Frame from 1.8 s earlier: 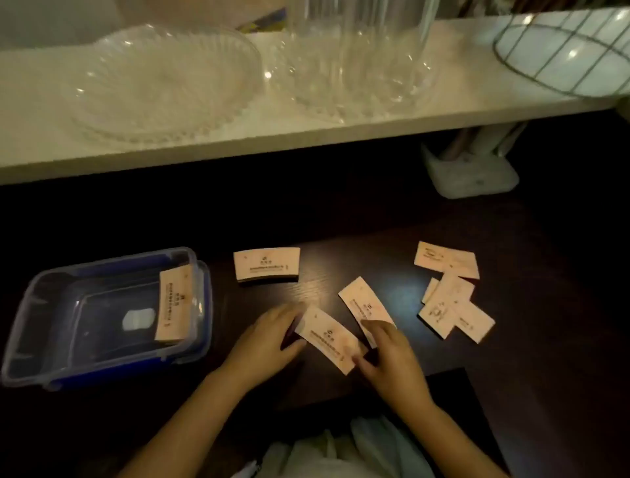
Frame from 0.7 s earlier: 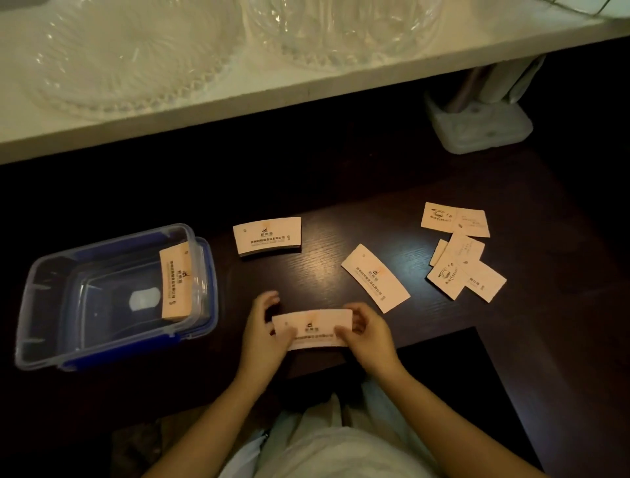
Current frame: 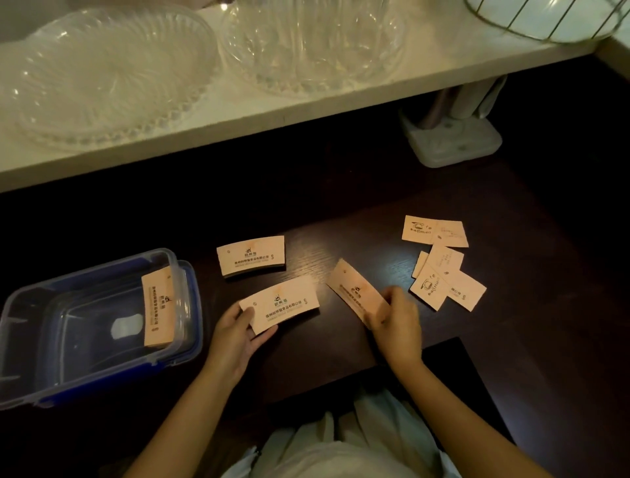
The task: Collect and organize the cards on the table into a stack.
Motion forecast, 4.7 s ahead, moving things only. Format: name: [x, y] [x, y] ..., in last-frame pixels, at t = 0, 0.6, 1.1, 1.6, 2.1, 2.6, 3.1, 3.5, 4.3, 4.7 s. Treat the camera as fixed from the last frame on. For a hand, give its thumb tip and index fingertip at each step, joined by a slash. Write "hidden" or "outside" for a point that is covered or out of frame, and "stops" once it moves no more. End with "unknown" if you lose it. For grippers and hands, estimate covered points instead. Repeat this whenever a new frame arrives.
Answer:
stack of tan printed cards: [281, 302] [343, 288] [347, 280] [350, 269] [330, 276] [343, 242] [354, 272] [364, 284] [353, 263] [362, 264]
tan printed card: [436, 276] [436, 276] [433, 278] [458, 257] [414, 268] [379, 256] [362, 282] [368, 295] hidden hidden
tan printed card: [460, 287] [460, 287] [460, 287] [460, 287] [460, 287] [460, 287] [460, 287] [460, 287] [409, 269] hidden
left hand: [253, 308]/[260, 298] [323, 298]/[329, 285] [328, 289]/[335, 279] [329, 277]/[335, 268] [310, 287]/[313, 275] [330, 267]/[337, 252] [336, 285]/[335, 267] [334, 292]/[336, 278] [337, 275]/[338, 261] [343, 275]/[338, 257]
right hand: [366, 311]/[379, 299] [395, 294]/[403, 278] [420, 306]/[438, 261] [480, 249]/[476, 246] [443, 287]/[441, 274] [352, 280]/[351, 277] [400, 278]/[416, 254] [417, 279]/[421, 266] [425, 293]/[434, 252] [393, 295]/[395, 248]

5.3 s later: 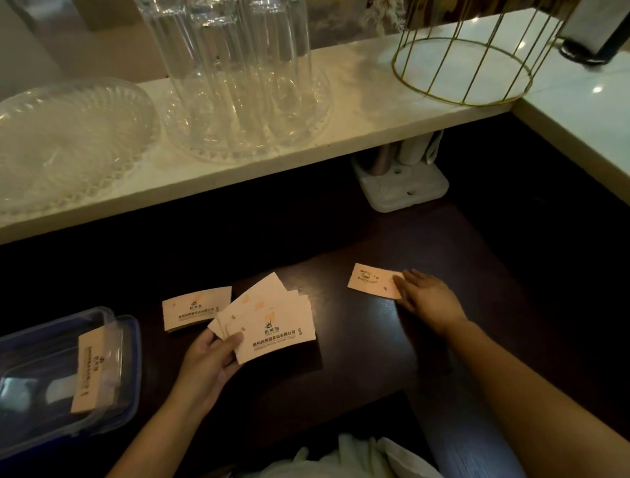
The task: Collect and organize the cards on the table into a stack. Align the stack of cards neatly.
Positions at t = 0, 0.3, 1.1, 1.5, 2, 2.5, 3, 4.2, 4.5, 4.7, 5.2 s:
stack of tan printed cards: [266, 321] [269, 319] [253, 326] [233, 355] [219, 348] [211, 373] [203, 349] [205, 327] [221, 331] [211, 326] [221, 337]
tan printed card: [377, 281] [369, 287] [264, 342] hidden hidden hidden hidden hidden hidden hidden hidden
small stack of tan printed cards: [196, 306] [196, 306] [196, 306] [196, 306] [196, 306] [196, 306] [196, 306] [202, 301] [216, 310] hidden hidden
left hand: [241, 336]/[238, 316] [243, 335]/[240, 316] [221, 347]/[218, 321] [210, 373]/[203, 347] [172, 348]/[190, 341] [175, 374]/[186, 359] [182, 359]/[169, 338] [186, 329]/[179, 291] [208, 339]/[189, 303] [172, 326]/[177, 312] [180, 329]/[197, 313]
right hand: [398, 297]/[396, 271] [392, 300]/[393, 289] [297, 337]/[293, 301] [260, 367]/[272, 289] [245, 352]/[220, 313] [234, 371]/[223, 344] [226, 347]/[233, 311] [225, 325]/[223, 291] [245, 331]/[237, 287] [249, 334]/[234, 292] [250, 346]/[248, 306]

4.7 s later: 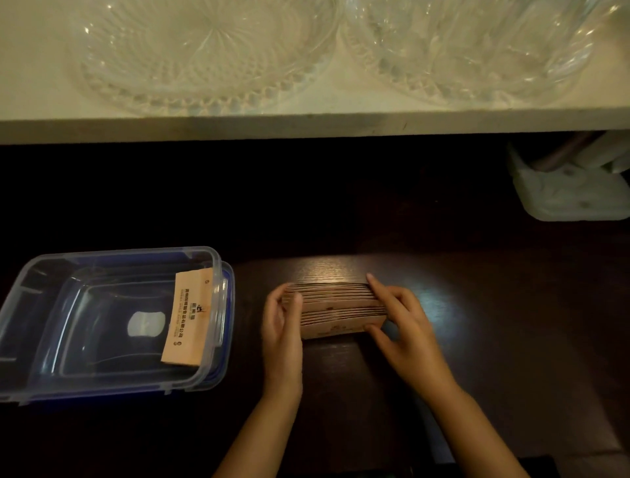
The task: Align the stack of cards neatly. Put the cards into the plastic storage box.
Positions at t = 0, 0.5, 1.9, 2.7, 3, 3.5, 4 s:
stack of tan printed cards: [337, 309] [341, 323] [318, 336] [84, 312] [129, 314] [152, 316] [153, 315]
left hand: [302, 298]/[299, 279] [299, 300]/[319, 286] [304, 325]/[301, 307] [67, 317]/[66, 300] [116, 318]/[117, 308] [139, 318]/[144, 309] [142, 306]/[149, 296]
right hand: [368, 327]/[371, 273] [363, 340]/[383, 295] [324, 346]/[323, 327] [159, 326]/[148, 274] [180, 355]/[170, 317] [178, 354]/[185, 319] [175, 353]/[177, 320]

